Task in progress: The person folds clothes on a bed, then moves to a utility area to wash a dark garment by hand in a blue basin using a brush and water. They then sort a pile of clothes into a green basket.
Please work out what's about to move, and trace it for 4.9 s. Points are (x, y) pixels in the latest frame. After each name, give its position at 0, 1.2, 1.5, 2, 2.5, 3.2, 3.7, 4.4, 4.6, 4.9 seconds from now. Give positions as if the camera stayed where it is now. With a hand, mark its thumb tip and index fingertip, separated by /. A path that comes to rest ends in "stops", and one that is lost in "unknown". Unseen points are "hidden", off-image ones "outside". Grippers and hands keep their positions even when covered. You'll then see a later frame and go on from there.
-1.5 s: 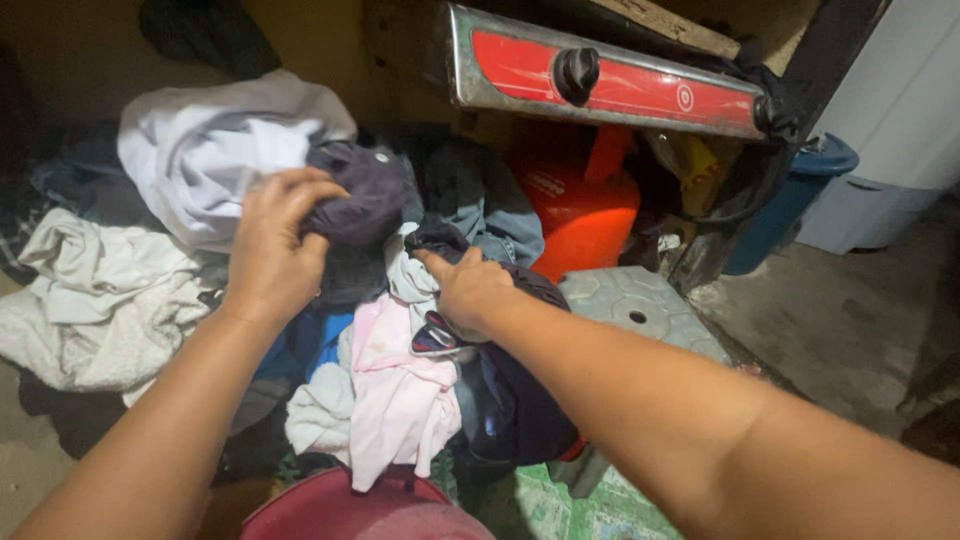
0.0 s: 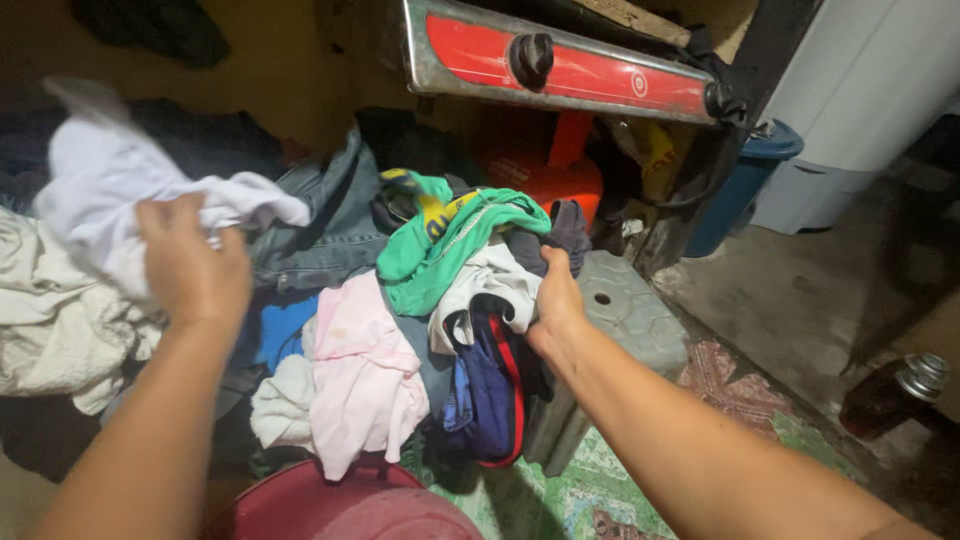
bundle of green, white and dark clothes: (480, 293) (460, 302) (460, 301) (569, 304) (591, 324) (558, 323) (624, 322) (587, 325) (583, 321) (596, 322)
lavender-white shirt: (135, 195) (296, 204) (286, 197) (274, 197) (303, 203) (326, 217) (273, 125) (294, 173) (297, 177) (301, 189)
grey-blue jeans: (330, 218) (330, 218) (330, 218) (330, 218) (330, 218) (330, 218) (373, 257) (410, 299) (413, 300) (450, 320)
pale pink garment: (365, 375) (365, 375) (365, 375) (365, 375) (365, 375) (365, 375) (280, 261) (339, 329) stops
left hand: (226, 218)/(204, 200) (338, 305)/(328, 246) (340, 305)/(320, 233) (321, 262)/(282, 215) (402, 291)/(342, 205) (420, 328)/(415, 285) (277, 175)/(278, 151) (341, 219)/(334, 212) (346, 248)/(346, 226) (444, 284)/(442, 240)
right hand: (541, 242)/(507, 251) (491, 255)/(475, 255) (501, 250)/(485, 255) (657, 249)/(627, 247) (663, 281)/(634, 279) (609, 265)/(587, 272) (707, 279)/(687, 277) (636, 282)/(622, 283) (628, 283)/(614, 283) (672, 276)/(643, 270)

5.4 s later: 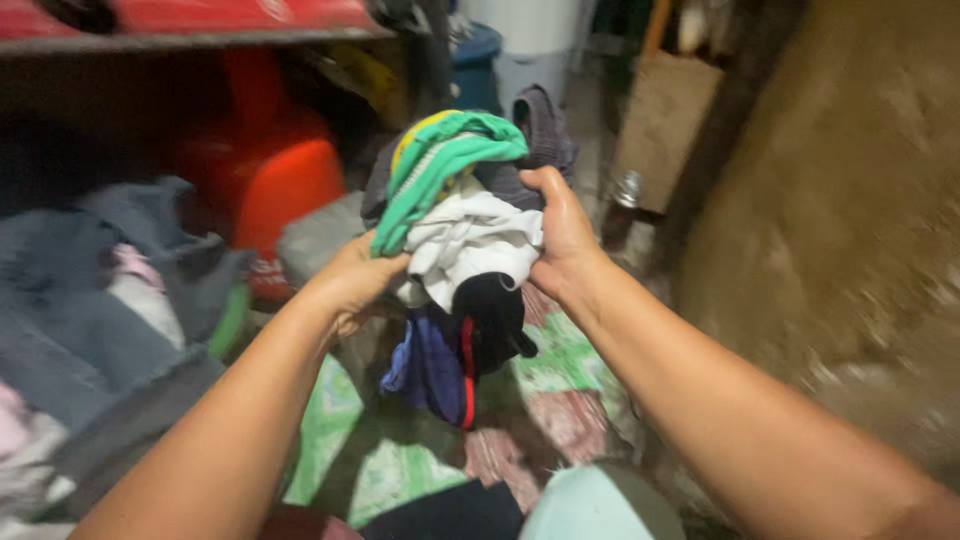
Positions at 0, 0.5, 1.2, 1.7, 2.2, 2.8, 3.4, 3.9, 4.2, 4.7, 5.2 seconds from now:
bundle of green, white and dark clothes: (462, 240) (589, 329) (763, 397) outside outside outside hidden hidden hidden hidden hidden
grey-blue jeans: (90, 322) (90, 322) (90, 322) (90, 322) (90, 322) (90, 322) (90, 322) (90, 322) (90, 322) (90, 322) (64, 297)
left hand: (412, 256)/(420, 240) (543, 299)/(556, 295) (751, 425)/(761, 426) outside outside outside outside (464, 282)/(464, 276) (292, 286)/(285, 268) (274, 330)/(263, 294) (193, 315)/(208, 291)
right hand: (525, 170)/(481, 179) (659, 291)/(634, 283) (826, 435)/(819, 369) outside unknown

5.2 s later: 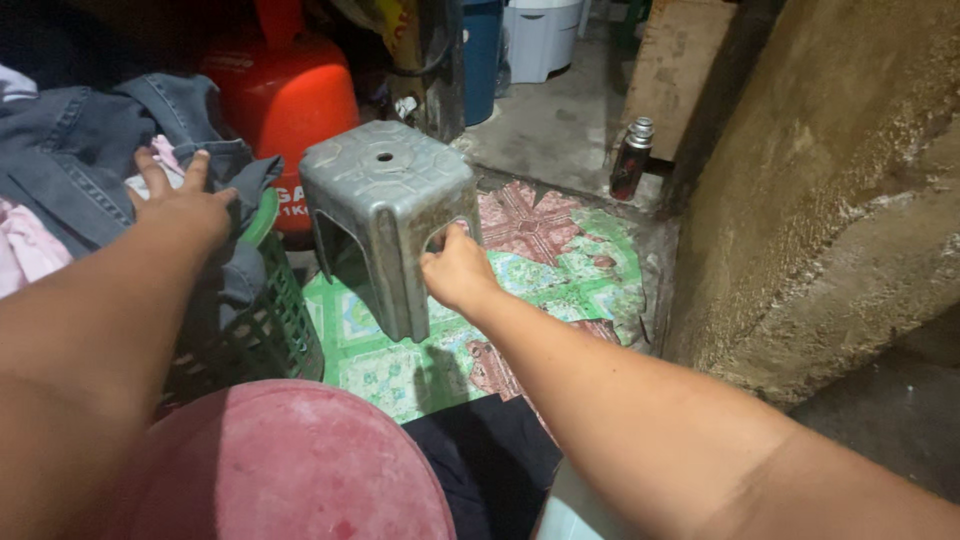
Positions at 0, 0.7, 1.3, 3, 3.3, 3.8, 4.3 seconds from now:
lavender-white shirt: (12, 83) hidden hidden hidden outside outside outside
grey-blue jeans: (113, 165) (139, 154) (57, 127) outside (48, 119) (57, 118) outside
pale pink garment: (24, 247) hidden hidden hidden outside hidden hidden
white towel: hidden hidden (79, 345) (75, 246) (96, 288) (109, 276) (109, 276)
left hand: (229, 210)/(241, 191) (169, 233)/(182, 172) (19, 218)/(39, 162) (3, 187)/outside outside (8, 182)/outside (165, 152)/(114, 43)
right hand: (429, 253)/(444, 240) (399, 222)/(420, 201) (387, 233)/(407, 209) (372, 260)/(394, 247) (357, 258)/(377, 243) (356, 259)/(376, 247) (332, 256)/(349, 239)

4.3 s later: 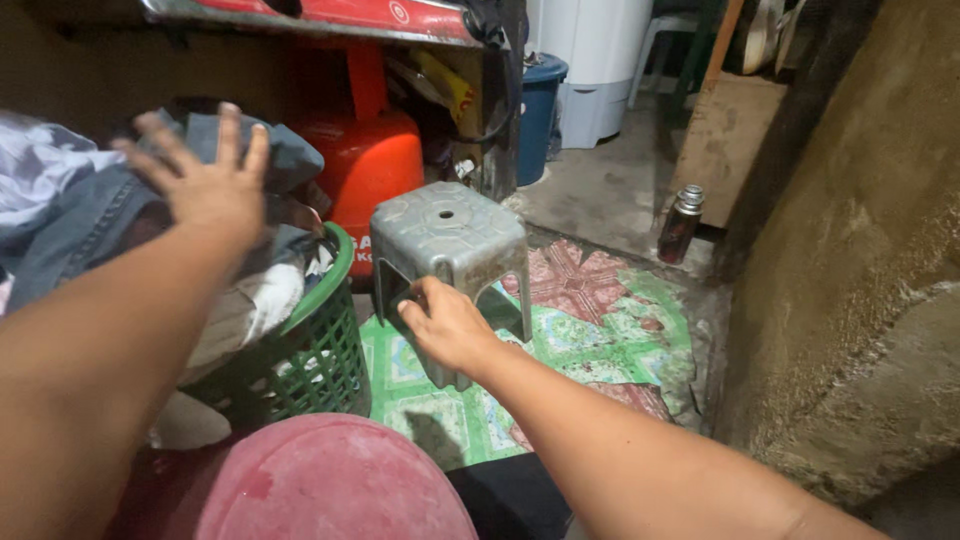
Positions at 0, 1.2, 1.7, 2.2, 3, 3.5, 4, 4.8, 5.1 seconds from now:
grey-blue jeans: (142, 195) (201, 178) (261, 183) stops
white towel: (247, 315) (247, 315) (247, 315) (247, 315) (247, 315) (247, 315) (289, 276) hidden hidden
multicolored floral garment: (322, 231) (322, 231) hidden hidden (360, 213) (456, 297) (490, 292) (458, 299) (456, 301)
left hand: (278, 209)/(257, 126) (194, 260)/(198, 232) (336, 228)/(322, 207) (312, 211)/(309, 199) (414, 204)/(417, 207) (357, 252)/(350, 225) (296, 296)/(281, 274) (318, 240)/(312, 208) (315, 253)/(306, 244)
right hand: (405, 305)/(419, 291) (403, 309)/(416, 301) (412, 265)/(417, 271) (429, 259)/(432, 270) (373, 267)/(393, 220) (494, 219)/(492, 201) (508, 214)/(498, 195) (473, 225)/(469, 208) (475, 233)/(464, 218)

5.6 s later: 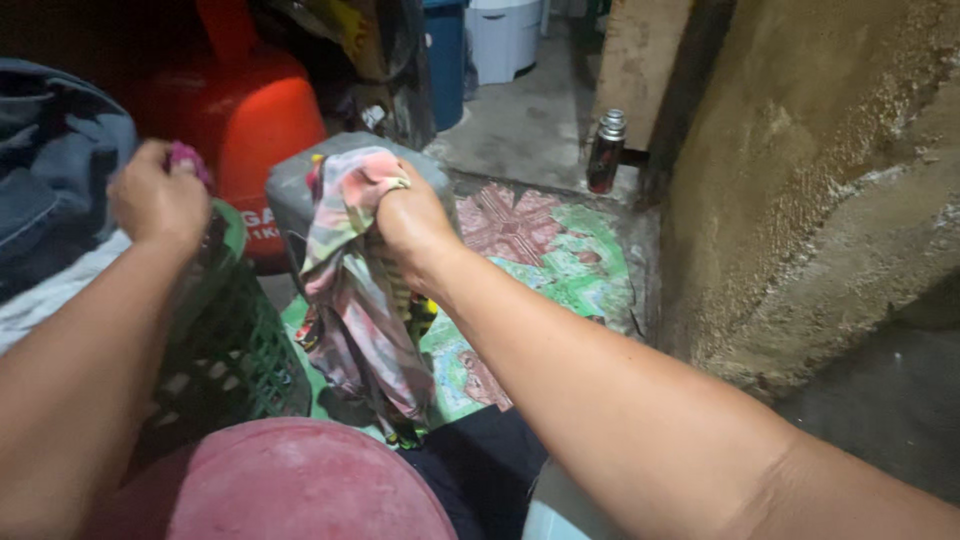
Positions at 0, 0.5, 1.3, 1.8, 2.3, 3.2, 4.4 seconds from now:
white towel: (53, 300) (53, 300) (53, 300) (104, 301) (31, 256) (79, 235) (156, 229)
multicolored floral garment: (357, 278) (363, 321) (364, 375) (340, 281) (435, 262) (428, 267) (545, 194)
magenta garment: (187, 162) (214, 153) (218, 209) (269, 178) (305, 204) (304, 217) (532, 286)
left hand: (185, 160)/(185, 156) (300, 133)/(296, 142) (333, 212)/(322, 205) (115, 296)/(123, 216) outside (52, 273)/(61, 231) (143, 321)/(141, 269)
right hand: (365, 192)/(353, 167) (336, 220)/(331, 173) (295, 223)/(282, 195) (326, 188)/(335, 159) (440, 142)/(454, 142) (483, 146)/(494, 138) (572, 132)/(570, 118)

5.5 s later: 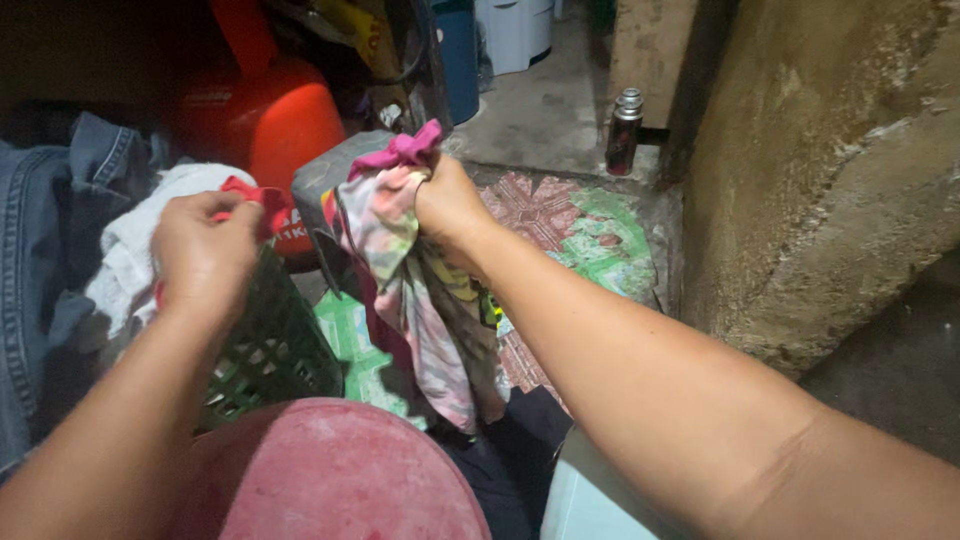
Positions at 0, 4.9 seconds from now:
left hand: (255, 208)/(245, 207) outside

